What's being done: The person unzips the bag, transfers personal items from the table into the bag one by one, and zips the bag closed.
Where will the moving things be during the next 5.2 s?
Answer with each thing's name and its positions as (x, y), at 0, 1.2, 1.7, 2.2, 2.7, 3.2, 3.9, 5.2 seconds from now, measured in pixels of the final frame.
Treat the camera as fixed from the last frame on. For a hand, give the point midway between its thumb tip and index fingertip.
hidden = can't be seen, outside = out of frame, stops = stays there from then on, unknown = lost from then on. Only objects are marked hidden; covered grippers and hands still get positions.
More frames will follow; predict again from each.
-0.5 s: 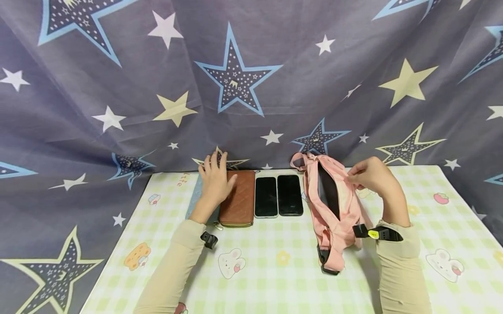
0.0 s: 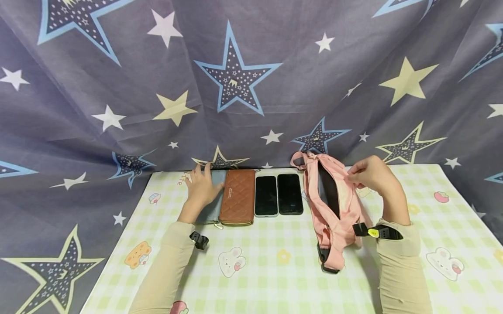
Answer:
light blue quilted wallet: (210, 197) (208, 194) (208, 194) (208, 193) (208, 195) (209, 192) (209, 189) (216, 180)
left hand: (210, 172) (198, 188) (198, 189) (197, 188) (191, 186) (196, 185) (195, 182) (193, 170)

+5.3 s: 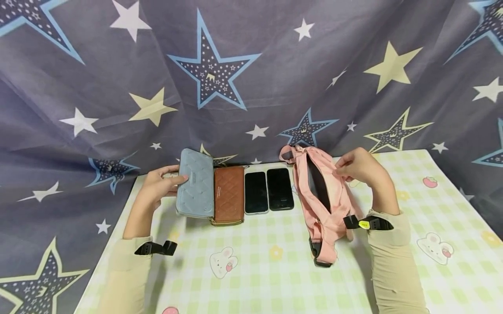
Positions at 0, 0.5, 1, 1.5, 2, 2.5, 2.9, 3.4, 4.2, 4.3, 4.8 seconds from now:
light blue quilted wallet: (196, 183) (228, 185) (261, 190) (285, 188) (298, 191) (304, 193) (307, 195) (307, 196) (310, 191) (310, 191) (307, 185)
left hand: (179, 170) (209, 172) (245, 173) (270, 170) (283, 174) (295, 175) (297, 181) (293, 189) (298, 185) (296, 187) (292, 180)

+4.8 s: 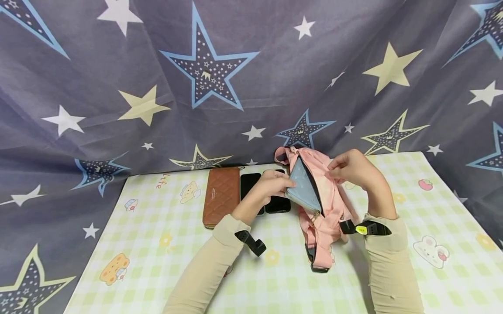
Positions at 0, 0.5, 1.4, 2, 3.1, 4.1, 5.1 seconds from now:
light blue quilted wallet: (304, 188) (306, 188) (313, 192) (314, 194) (320, 197) hidden (309, 192)
left hand: (289, 183) (294, 185) (306, 188) (306, 185) (312, 195) (308, 201) (299, 193)

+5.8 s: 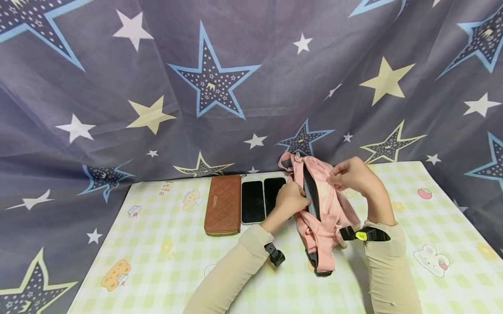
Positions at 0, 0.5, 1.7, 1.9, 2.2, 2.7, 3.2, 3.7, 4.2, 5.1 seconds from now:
left hand: (299, 201) (274, 185) (203, 190) (205, 193) (208, 197) (208, 202) (204, 199) (206, 201) (206, 200) (210, 200)

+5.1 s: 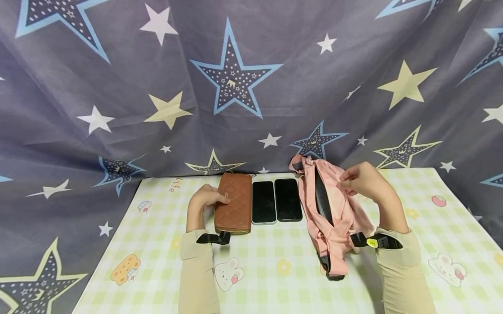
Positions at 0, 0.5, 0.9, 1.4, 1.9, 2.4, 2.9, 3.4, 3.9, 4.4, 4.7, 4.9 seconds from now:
brown leather wallet: (233, 202) (235, 200) (234, 200) (235, 200) (235, 200) (234, 200) (235, 199) (235, 199) (237, 195) (245, 188) (261, 190) (269, 190)
left hand: (221, 198) (222, 192) (222, 191) (221, 189) (220, 189) (220, 189) (222, 190) (224, 190) (225, 185) (228, 178) (243, 179) (252, 179)

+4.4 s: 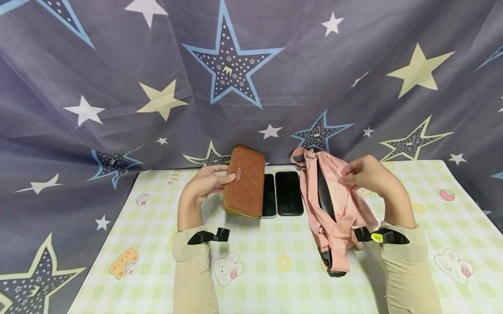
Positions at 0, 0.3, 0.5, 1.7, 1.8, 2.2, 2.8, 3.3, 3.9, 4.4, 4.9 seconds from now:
brown leather wallet: (244, 181) (260, 183) (269, 183) (303, 200) (303, 200) (303, 199) (309, 194) (308, 195) (317, 201) stops
pink waist bag: (332, 206) (332, 205) (332, 205) (338, 205) (338, 205) (338, 206) (341, 206) stops
left hand: (227, 172) (242, 172) (251, 172) (288, 185) (288, 186) (288, 185) (295, 180) (291, 185) (301, 190) stops

